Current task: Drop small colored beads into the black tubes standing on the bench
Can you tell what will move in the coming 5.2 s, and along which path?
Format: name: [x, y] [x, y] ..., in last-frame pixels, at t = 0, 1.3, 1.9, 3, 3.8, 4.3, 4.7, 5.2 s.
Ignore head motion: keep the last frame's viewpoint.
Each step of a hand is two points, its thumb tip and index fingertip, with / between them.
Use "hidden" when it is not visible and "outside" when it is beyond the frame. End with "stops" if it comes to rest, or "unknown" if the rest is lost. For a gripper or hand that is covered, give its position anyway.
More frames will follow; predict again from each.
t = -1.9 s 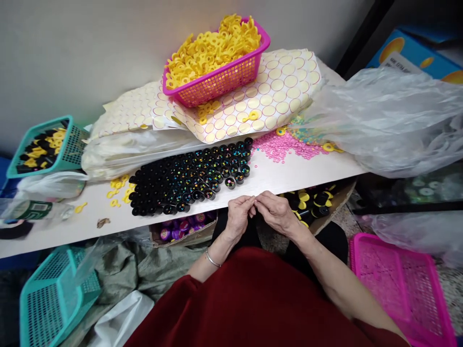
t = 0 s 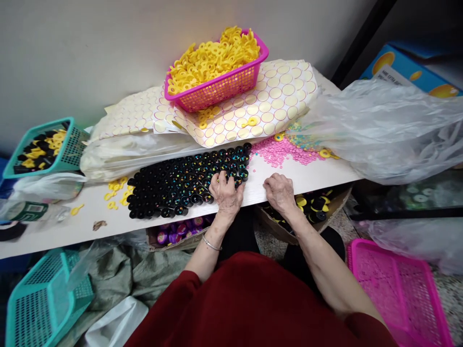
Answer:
right hand: [265, 183]/[264, 185] [239, 180]/[238, 185] [255, 172]/[254, 174] [257, 173]/[256, 175] [242, 173]/[241, 176] [242, 173]/[241, 176] [281, 168]/[279, 170] [269, 168]/[265, 171]

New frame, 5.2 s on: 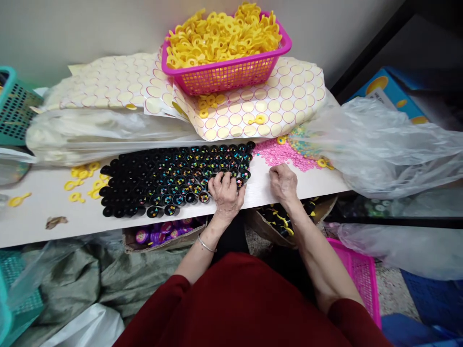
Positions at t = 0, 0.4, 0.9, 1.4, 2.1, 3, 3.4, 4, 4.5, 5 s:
right hand: [273, 171]/[267, 173] [253, 169]/[247, 171] [255, 167]/[250, 168] [254, 167]/[250, 169] [260, 178]/[255, 168] [271, 174]/[269, 177] [269, 177]/[266, 179] [268, 172]/[268, 177] [256, 165]/[254, 168] [246, 162]/[244, 164]

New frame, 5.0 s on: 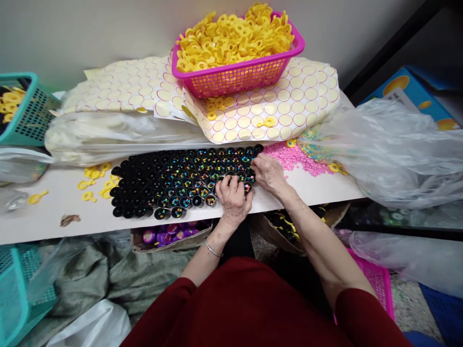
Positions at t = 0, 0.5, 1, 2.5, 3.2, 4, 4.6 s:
right hand: [253, 166]/[251, 168] [253, 166]/[251, 170] [274, 165]/[270, 166] [263, 162]/[261, 166] [256, 158]/[254, 161] [270, 158]/[266, 160] [266, 169]/[258, 155]

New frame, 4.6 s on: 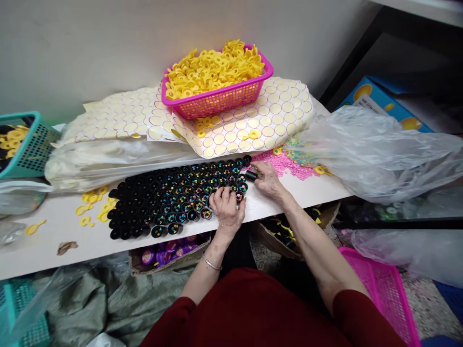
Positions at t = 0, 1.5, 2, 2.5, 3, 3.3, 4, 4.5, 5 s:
black tube with beads: [239, 197] [239, 197] [240, 197] [275, 225] hidden hidden hidden hidden hidden
black tube with beads: [251, 175] [251, 168] [260, 172] [298, 222] [287, 206] [283, 199] [272, 192] [267, 196] [267, 196]
left hand: [243, 198]/[237, 193] [243, 197]/[237, 192] [244, 197]/[237, 191] [283, 226]/[283, 207] [292, 226]/[296, 219] [287, 204]/[282, 194] [272, 197]/[273, 190] [267, 198]/[268, 193] [265, 199]/[267, 193]
right hand: [257, 178]/[248, 166] [251, 170]/[250, 167] [258, 179]/[256, 170] [290, 229]/[293, 217] [301, 219]/[294, 221] [309, 183]/[306, 187] [293, 162]/[291, 163] [258, 174]/[255, 170] [259, 172]/[253, 172]

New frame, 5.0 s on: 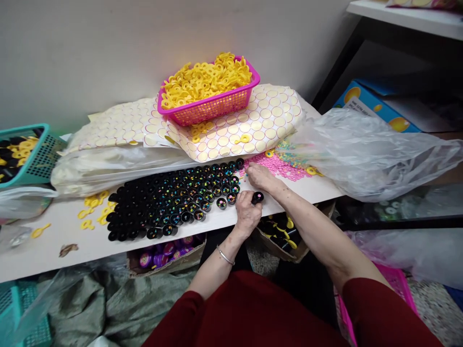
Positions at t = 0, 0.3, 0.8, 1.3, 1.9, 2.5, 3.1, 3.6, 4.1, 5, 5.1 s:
right hand: [251, 175]/[246, 174] [258, 174]/[253, 176] [259, 192]/[255, 195] [266, 180]/[262, 180] [259, 176]/[257, 177] [262, 168]/[257, 169] [256, 169]/[253, 170] [250, 170]/[247, 170] [260, 193]/[259, 195] [249, 175]/[246, 176] [247, 178]/[245, 180]

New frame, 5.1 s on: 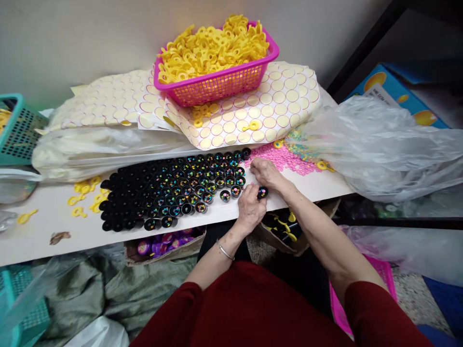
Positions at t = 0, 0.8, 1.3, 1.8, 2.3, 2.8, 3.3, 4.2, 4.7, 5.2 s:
black tube with beads: [263, 193] [262, 194] [261, 197] [224, 204] stops
left hand: [262, 195]/[263, 190] [262, 196]/[264, 193] [260, 200]/[261, 196] [227, 208]/[219, 198] [225, 206]/[217, 196] [247, 226]/[252, 222] [256, 239]/[262, 234] [241, 222]/[246, 217] [239, 219]/[243, 214] [240, 216]/[242, 212]
right hand: [252, 169]/[250, 171] [265, 185]/[264, 190] [265, 194]/[261, 194] [283, 173]/[281, 175] [256, 180]/[255, 182] [254, 172]/[249, 175] [248, 150]/[245, 151] [253, 156]/[250, 159] [254, 166]/[251, 169] [262, 166]/[257, 168]

